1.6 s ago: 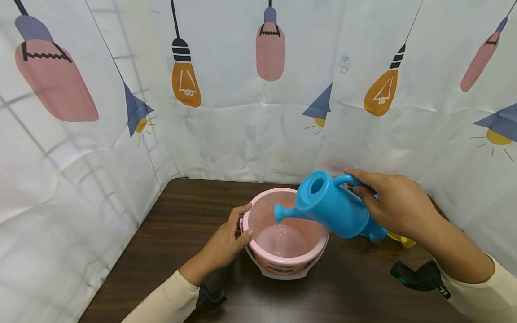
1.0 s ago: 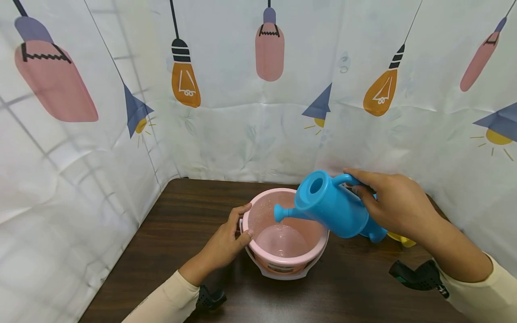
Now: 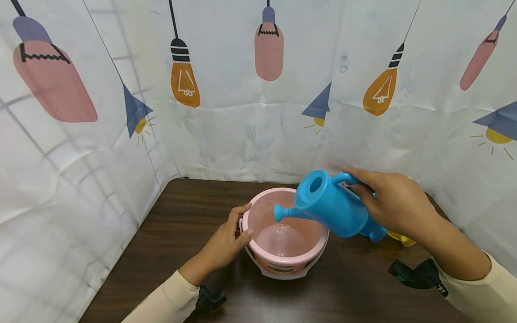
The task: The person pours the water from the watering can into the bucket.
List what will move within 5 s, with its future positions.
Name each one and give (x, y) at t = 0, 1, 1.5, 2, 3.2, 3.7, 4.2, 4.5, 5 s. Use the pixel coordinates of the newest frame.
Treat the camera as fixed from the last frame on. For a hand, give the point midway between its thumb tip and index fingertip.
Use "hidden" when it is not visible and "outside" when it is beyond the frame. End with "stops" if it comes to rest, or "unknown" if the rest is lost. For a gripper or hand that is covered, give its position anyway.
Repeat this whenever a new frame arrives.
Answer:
blue plastic watering can: (332, 205) (330, 204) (328, 204) (327, 203) (323, 204) stops
right hand: (344, 180) (340, 179) (338, 178) (334, 177) (327, 177) (323, 178) (320, 178) stops

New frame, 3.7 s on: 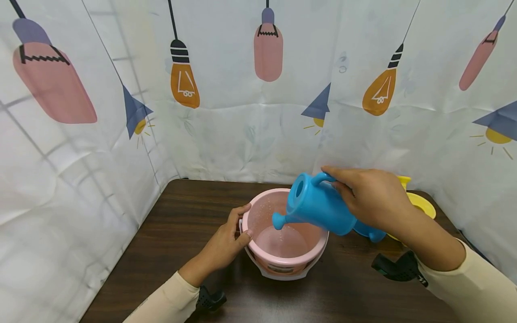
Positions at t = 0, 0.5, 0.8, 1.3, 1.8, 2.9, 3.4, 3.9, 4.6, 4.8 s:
blue plastic watering can: (322, 205) (320, 205) (320, 205) (319, 206) (319, 205) (321, 205) (334, 205) (349, 210) (356, 197) (352, 194)
right hand: (322, 178) (320, 179) (319, 179) (318, 179) (318, 179) (322, 179) (348, 182) (380, 202) (381, 215) (368, 214)

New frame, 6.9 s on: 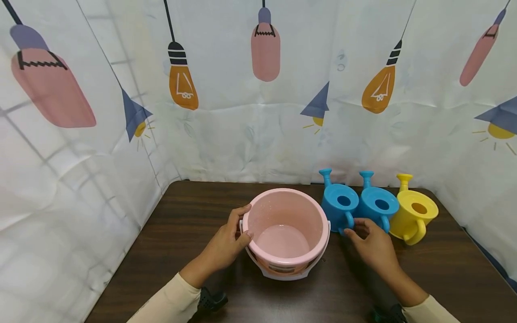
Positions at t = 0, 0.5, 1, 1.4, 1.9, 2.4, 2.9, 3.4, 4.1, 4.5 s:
blue plastic watering can: (376, 209) (376, 209) (376, 209) (376, 210) (375, 211) (375, 208) (383, 196) (392, 187) (380, 188) (370, 195)
right hand: (345, 227) (377, 225) (382, 227) (378, 233) (377, 232) (380, 229) (392, 219) (406, 210) (406, 210) (400, 215)

